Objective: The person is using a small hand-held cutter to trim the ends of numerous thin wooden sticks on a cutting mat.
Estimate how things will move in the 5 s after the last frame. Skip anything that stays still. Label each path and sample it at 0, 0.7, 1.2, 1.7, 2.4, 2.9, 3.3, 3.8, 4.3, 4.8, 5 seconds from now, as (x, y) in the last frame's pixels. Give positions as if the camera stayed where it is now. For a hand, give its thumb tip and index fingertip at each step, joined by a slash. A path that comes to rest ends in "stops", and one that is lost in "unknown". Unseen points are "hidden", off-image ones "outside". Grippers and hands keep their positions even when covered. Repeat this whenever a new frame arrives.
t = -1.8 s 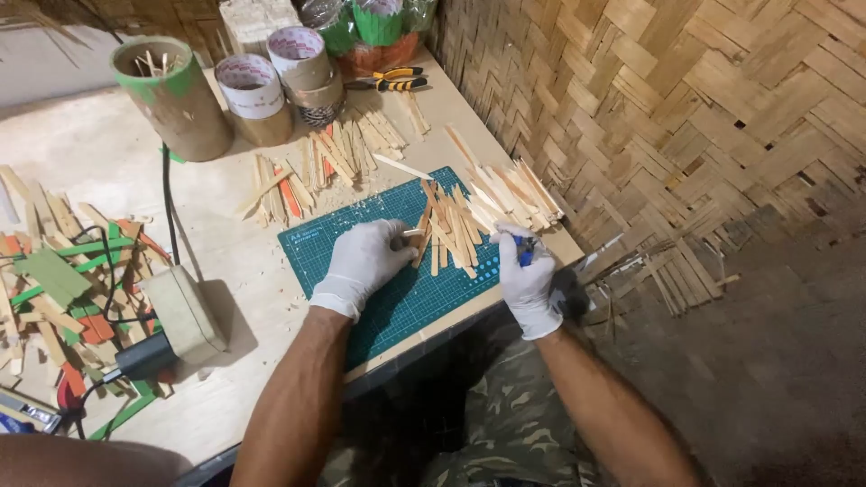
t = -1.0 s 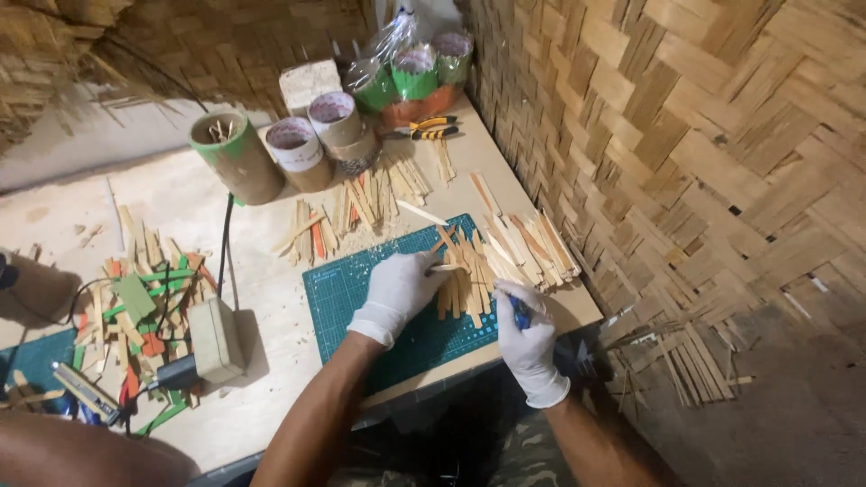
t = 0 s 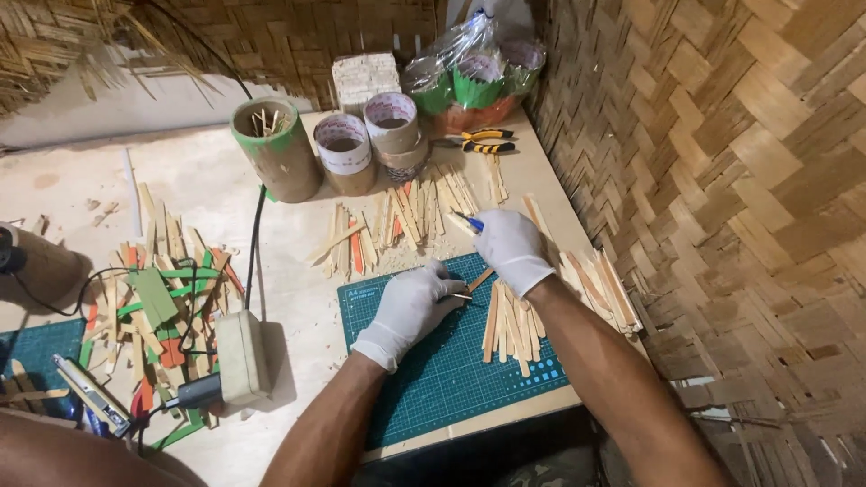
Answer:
blue-handled cutter: (472, 223) (473, 246) (464, 252) (495, 254) (577, 364) (603, 314) (594, 310) (595, 313) (612, 311) (596, 316) (596, 316)
pale pointed wooden stick: (461, 223) (438, 262) (438, 273) (426, 298) (437, 322) stops
small bunch of thin wooden sticks: (460, 296) (394, 263) (379, 260) (394, 254) (416, 272) (480, 310) (559, 261) (597, 262) (568, 252) (489, 316) (514, 331)
pile of pointed wooden sticks: (511, 325) (511, 325) (511, 325) (511, 325) (511, 325) (511, 325) (511, 325) (511, 325) (511, 325) (521, 319) (536, 315)
left hand: (463, 300)/(467, 287) (425, 257)/(423, 238) (414, 244)/(412, 240) (421, 256)/(418, 243) (424, 286)/(409, 269) (483, 316)/(482, 291) (558, 276)/(558, 251) (595, 274)/(605, 256) (577, 267)/(578, 245) (491, 337)/(488, 295) (522, 348)/(513, 319)
right hand: (478, 228)/(483, 240) (441, 276)/(449, 267) (439, 269)/(445, 270) (488, 263)/(487, 254) (566, 365)/(562, 347) (612, 329)/(621, 301) (596, 321)/(624, 296) (591, 321)/(620, 293) (606, 318)/(622, 290) (586, 317)/(592, 291) (586, 318)/(588, 292)

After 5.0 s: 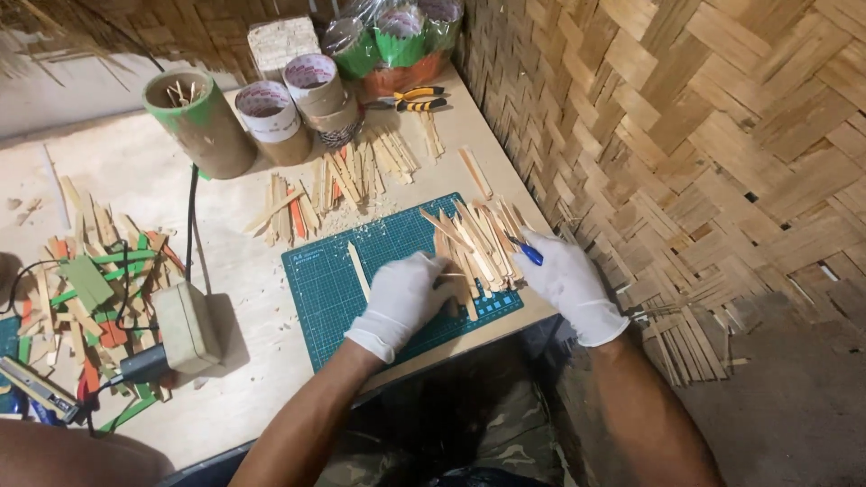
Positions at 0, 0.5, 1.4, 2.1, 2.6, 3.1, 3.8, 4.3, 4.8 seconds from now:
blue-handled cutter: (528, 252) (547, 254) (536, 273) (521, 273) (373, 301) (402, 283) (471, 187) (288, 244) (106, 223)
pale pointed wooden stick: (360, 272) (360, 272) (360, 272) (360, 272) (360, 272) (373, 256) (439, 172) (241, 248) hidden
small bunch of thin wooden sticks: (451, 276) (372, 225) (354, 213) (378, 235) (307, 220) (281, 213) (356, 243) (360, 245) (363, 247)
left hand: (459, 291)/(450, 265) (385, 228)/(379, 204) (355, 216)/(364, 212) (404, 243)/(411, 223) (292, 185)/(301, 201) (269, 189)/(275, 203) (361, 226)/(358, 224) (361, 235)/(356, 225) (348, 225)/(340, 213)
right hand: (516, 254)/(520, 231) (527, 259)/(535, 242) (515, 266)/(530, 266) (495, 252)/(497, 270) (365, 306)/(382, 302) (400, 289)/(406, 285) (463, 203)/(470, 214) (284, 264)/(311, 261) (86, 252)/(109, 257)

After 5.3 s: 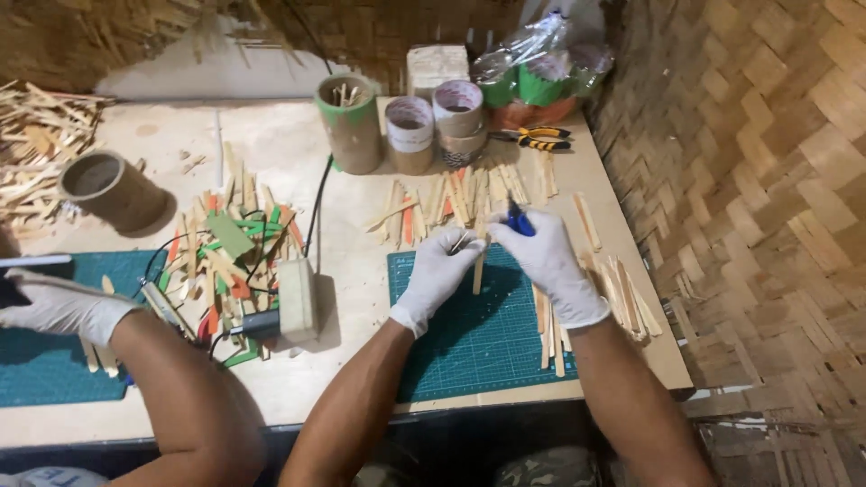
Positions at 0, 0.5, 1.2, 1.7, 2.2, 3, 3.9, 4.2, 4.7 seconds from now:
blue-handled cutter: (518, 219) (544, 223) (519, 239) (516, 238) (512, 240) (514, 238) (516, 234) (511, 230) (511, 229)
small bunch of thin wooden sticks: (478, 264) (494, 253) (476, 248) (474, 248) (472, 248) (480, 236) stops
left hand: (487, 246)/(486, 244) (441, 213)/(471, 221) (467, 231)/(474, 226) (470, 236)/(474, 225) (473, 238)/(476, 226) (477, 243)/(490, 239) (483, 246)/(493, 245) (480, 243)/(493, 244) (484, 242)/(493, 255)
right hand: (477, 223)/(490, 228) (511, 221)/(516, 219) (484, 233)/(490, 231) (481, 232)/(487, 230) (474, 236)/(480, 232) (480, 232)/(488, 227) (482, 226)/(486, 220) (478, 232)/(482, 224) (480, 234)/(486, 231)

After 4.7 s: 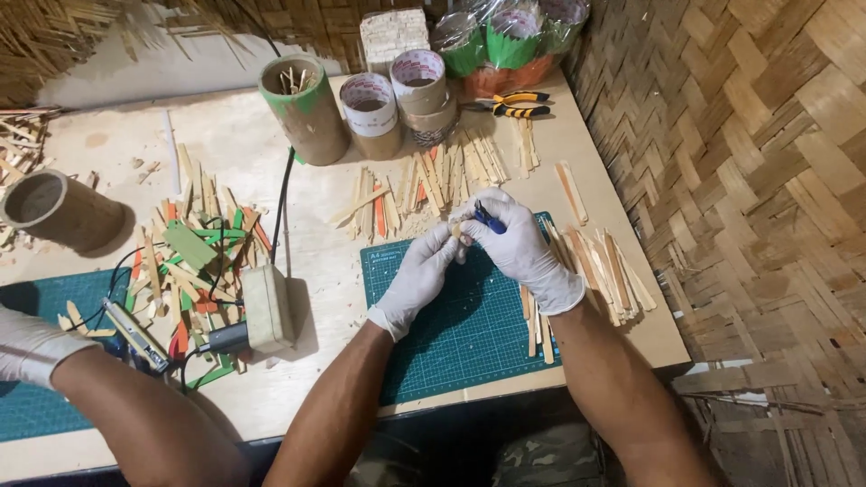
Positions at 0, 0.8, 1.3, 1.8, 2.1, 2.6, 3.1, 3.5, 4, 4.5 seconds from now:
blue-handled cutter: (489, 219) (495, 212) (483, 221) (457, 240) (455, 240) (453, 235) (503, 206) (496, 211) (472, 235) (465, 238)
small bunch of thin wooden sticks: (456, 230) (454, 218) (404, 199) (403, 224) (405, 217) (403, 219) (428, 220) (439, 220) stops
left hand: (460, 236)/(471, 249) (445, 221)/(451, 219) (395, 197)/(411, 198) (377, 198)/(392, 202) (383, 202)/(399, 199) (385, 203)/(404, 199) (414, 219)/(441, 227) (434, 217)/(454, 229) (440, 224)/(456, 217) (443, 222)/(461, 229)
right hand: (456, 227)/(461, 224) (462, 216)/(470, 205) (454, 224)/(460, 221) (429, 255)/(440, 260) (426, 256)/(435, 255) (424, 250)/(435, 256) (471, 204)/(473, 218) (466, 211)/(471, 218) (451, 229)/(461, 238) (456, 236)/(460, 247)

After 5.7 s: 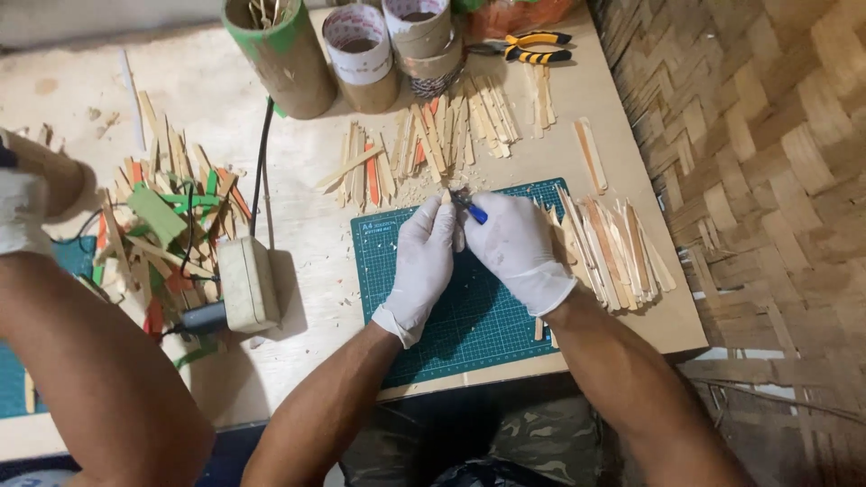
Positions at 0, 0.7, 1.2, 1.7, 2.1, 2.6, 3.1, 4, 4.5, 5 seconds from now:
blue-handled cutter: (471, 208) (472, 206) (473, 206) (474, 208) (469, 206) (469, 206) (468, 208) (462, 191) stops
left hand: (450, 201)/(467, 220) (453, 193)/(468, 221) (449, 192)/(461, 221) (449, 189)/(461, 217) (447, 190)/(457, 218) (447, 191)/(458, 218) (443, 189)/(455, 217) (443, 191)/(460, 212) (442, 193)/(451, 212) (442, 196)/(446, 215)
right hand: (463, 210)/(477, 223) (466, 221)/(474, 206) (465, 213)/(469, 200) (463, 213)/(463, 195) (463, 208)/(467, 202) (463, 210)/(467, 205) (464, 210)/(469, 213) (470, 183)/(481, 219) (461, 183)/(482, 220) (461, 183)/(488, 226)

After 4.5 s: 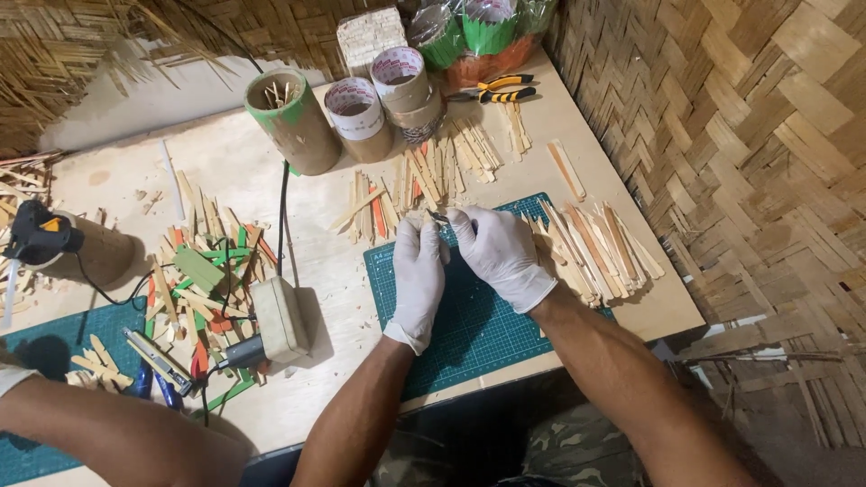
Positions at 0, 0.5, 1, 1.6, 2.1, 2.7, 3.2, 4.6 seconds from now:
blue-handled cutter: (442, 219) (444, 221) (470, 221) (476, 205) (463, 223) stops
left hand: (429, 218)/(440, 234) (430, 221)/(436, 237) (429, 220)/(440, 229) (418, 217)/(445, 227) (426, 219)/(440, 211) (435, 225)/(436, 206) (434, 227)/(441, 213) (438, 227)/(448, 222)
right hand: (443, 207)/(469, 240) (443, 208)/(473, 243) (455, 200)/(481, 237) (448, 197)/(453, 200) (448, 227)/(449, 192) (455, 233)/(448, 190) (453, 236)/(451, 191) (457, 232)/(465, 221)

